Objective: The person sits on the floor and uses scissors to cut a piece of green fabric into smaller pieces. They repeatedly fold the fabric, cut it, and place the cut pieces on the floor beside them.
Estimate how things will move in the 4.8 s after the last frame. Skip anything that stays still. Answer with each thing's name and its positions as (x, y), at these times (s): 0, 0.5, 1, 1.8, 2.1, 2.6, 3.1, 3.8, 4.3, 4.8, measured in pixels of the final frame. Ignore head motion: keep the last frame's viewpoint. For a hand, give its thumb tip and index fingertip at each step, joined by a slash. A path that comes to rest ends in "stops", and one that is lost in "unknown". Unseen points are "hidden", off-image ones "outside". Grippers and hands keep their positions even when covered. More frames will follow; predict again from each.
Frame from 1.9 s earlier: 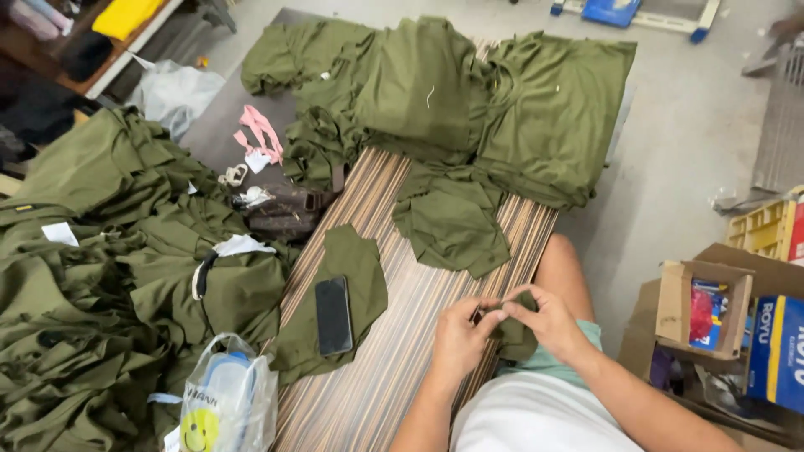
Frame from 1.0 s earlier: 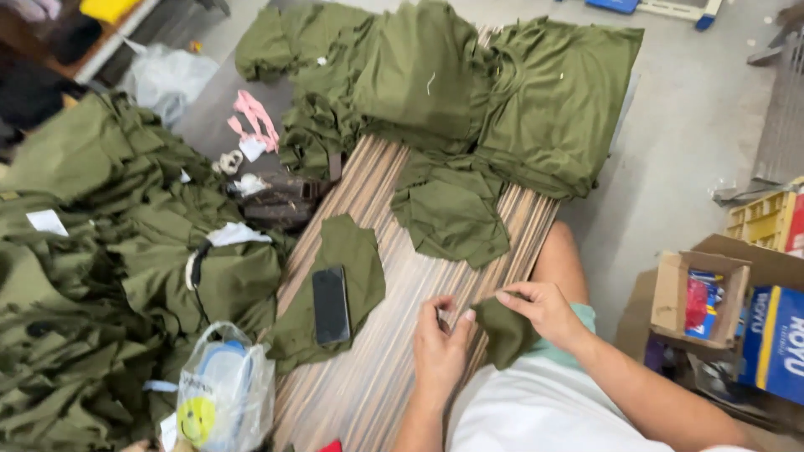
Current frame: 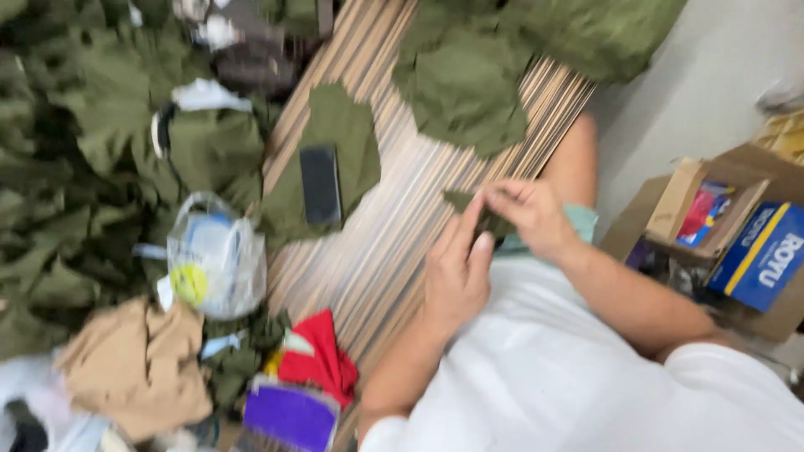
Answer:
olive green fabric piece: (484, 213) (486, 204) (489, 201) (484, 202) (496, 227) (500, 232) (512, 229) (505, 223) (509, 207) (520, 209)
small black thread snips: (454, 221) (480, 214) (487, 207) (479, 215) (469, 216) (450, 225) (354, 215) (441, 197) (389, 190) (501, 192)
left hand: (484, 233)/(481, 192) (491, 226)/(471, 190) (499, 219)/(477, 185) (498, 218)/(470, 181) (482, 221)/(465, 186) (468, 226)/(448, 195) (332, 209)/(342, 178) (455, 187)/(457, 193) (412, 170)/(423, 194) (518, 197)/(508, 194)
right hand: (488, 192)/(478, 193) (507, 178)/(485, 188) (510, 172)/(488, 187) (508, 189)/(499, 211) (491, 206)/(491, 213) (493, 216)/(489, 217) (498, 203)/(488, 206) (494, 205)/(499, 213) (489, 200)/(494, 195) (502, 210)/(511, 200)

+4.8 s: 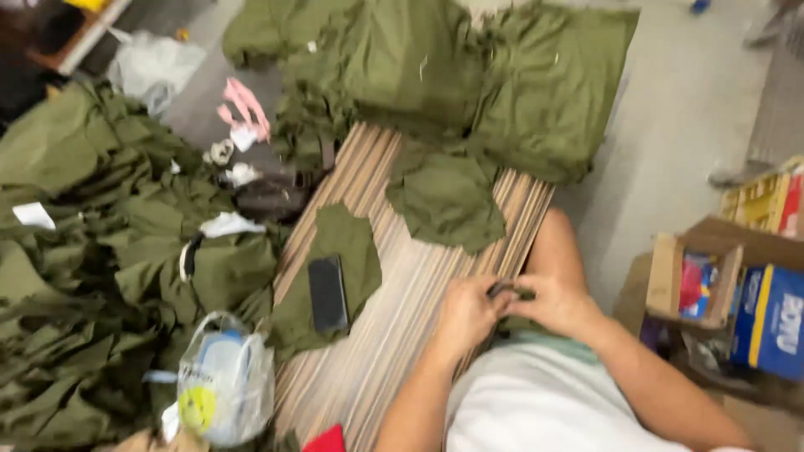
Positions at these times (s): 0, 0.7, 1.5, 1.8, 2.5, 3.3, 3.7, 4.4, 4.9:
olive green fabric piece: (515, 305) (559, 322) (537, 284) (471, 280) (440, 272) (444, 282) (426, 313) (437, 283) (450, 287)
small black thread snips: (494, 291) (436, 289) (395, 353) (429, 327) (353, 359) (412, 357) (378, 328) (394, 304) (388, 322)
left hand: (510, 295)/(501, 293) (464, 293)/(456, 293) (402, 364)/(381, 337) (457, 323)/(446, 309) (365, 351)/(354, 341) (422, 359)/(421, 337) (392, 328)/(391, 313) (416, 298)/(410, 292) (399, 314)/(401, 311)
right hand: (499, 307)/(505, 297) (537, 314)/(536, 310) (539, 255)/(535, 257) (476, 301)/(485, 297) (502, 241)/(504, 247) (420, 344)/(395, 321) (425, 319)/(419, 313) (443, 271)/(431, 253) (471, 282)/(464, 269)

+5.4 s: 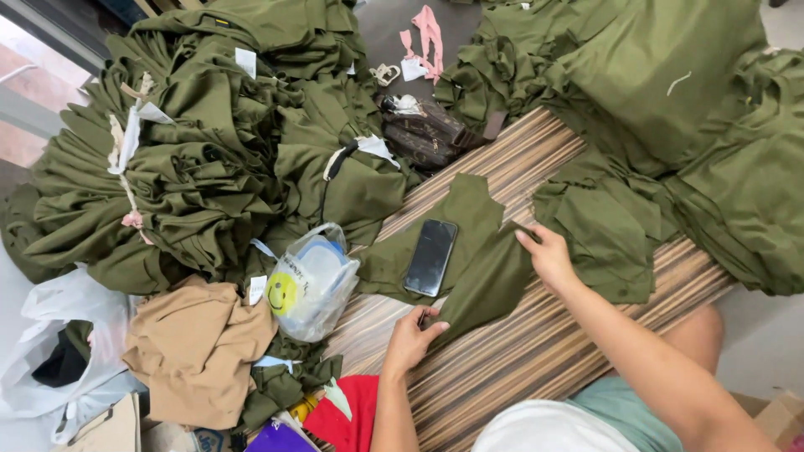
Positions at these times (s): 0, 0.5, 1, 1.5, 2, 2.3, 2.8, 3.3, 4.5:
olive green fabric piece: (487, 284) (456, 242) (457, 235) (466, 237) (468, 234) (469, 237) (464, 238) (484, 299) (484, 299)
small black thread snips: (425, 321) (407, 287) (416, 280) (434, 273) (437, 275) hidden hidden hidden (485, 325)
black smartphone: (430, 257) (430, 257) (430, 257) (430, 257) (426, 251) (419, 252) (419, 239) (450, 247) (472, 286)
left hand: (445, 324)/(437, 317) (421, 285)/(413, 284) (435, 278)/(427, 267) (450, 285)/(423, 264) (443, 287)/(416, 264) (431, 276)/(400, 266) (423, 269)/(404, 261) (458, 285)/(427, 260) (490, 319)/(484, 317)
right hand: (518, 231)/(516, 232) (482, 190)/(497, 169) (447, 294)/(439, 270) (475, 249)/(469, 243) (484, 242)/(473, 240) (478, 244)/(466, 243) (421, 326)/(411, 300) (498, 319)/(488, 306) (595, 352)/(593, 349)

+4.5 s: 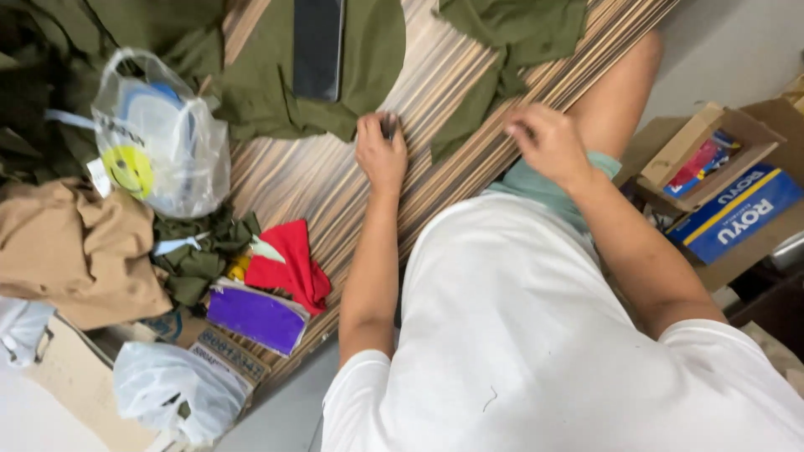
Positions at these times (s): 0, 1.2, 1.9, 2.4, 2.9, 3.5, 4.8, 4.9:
small black thread snips: (388, 127) (464, 119) (403, 172) hidden hidden (468, 168) (466, 184) (462, 173)
olive green fabric piece: (475, 107) (489, 104) (458, 167) (453, 171) (496, 128) (482, 135) (504, 153) (508, 151)
left hand: (392, 118)/(386, 117) (472, 121)/(464, 111) (434, 164)/(431, 159) (416, 145)/(421, 155) (473, 182)/(452, 173) (494, 162)/(482, 157) (494, 197)/(494, 196) (488, 177)/(488, 145)
right hand: (509, 124)/(509, 121) (523, 85)/(536, 81) (473, 149)/(475, 127) (470, 162)/(467, 144) (508, 132)/(536, 120) (499, 144)/(526, 147) (532, 135)/(481, 134) (536, 132)/(495, 123)

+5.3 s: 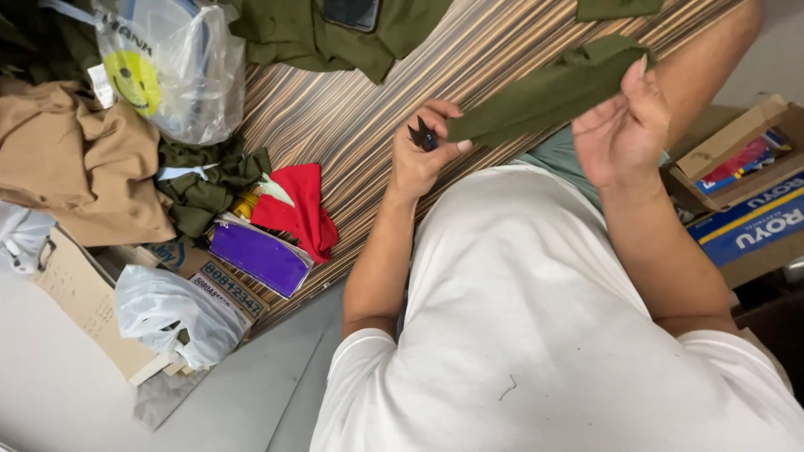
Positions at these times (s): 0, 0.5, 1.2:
small black thread snips: (423, 136) (477, 122) hidden
olive green fabric piece: (548, 95) (537, 121) (563, 121)
left hand: (467, 144)/(441, 137) (512, 113)/(513, 85) (545, 137)/(551, 128)
right hand: (632, 66)/(610, 67) (559, 119)/(549, 95) (540, 136)/(559, 92)

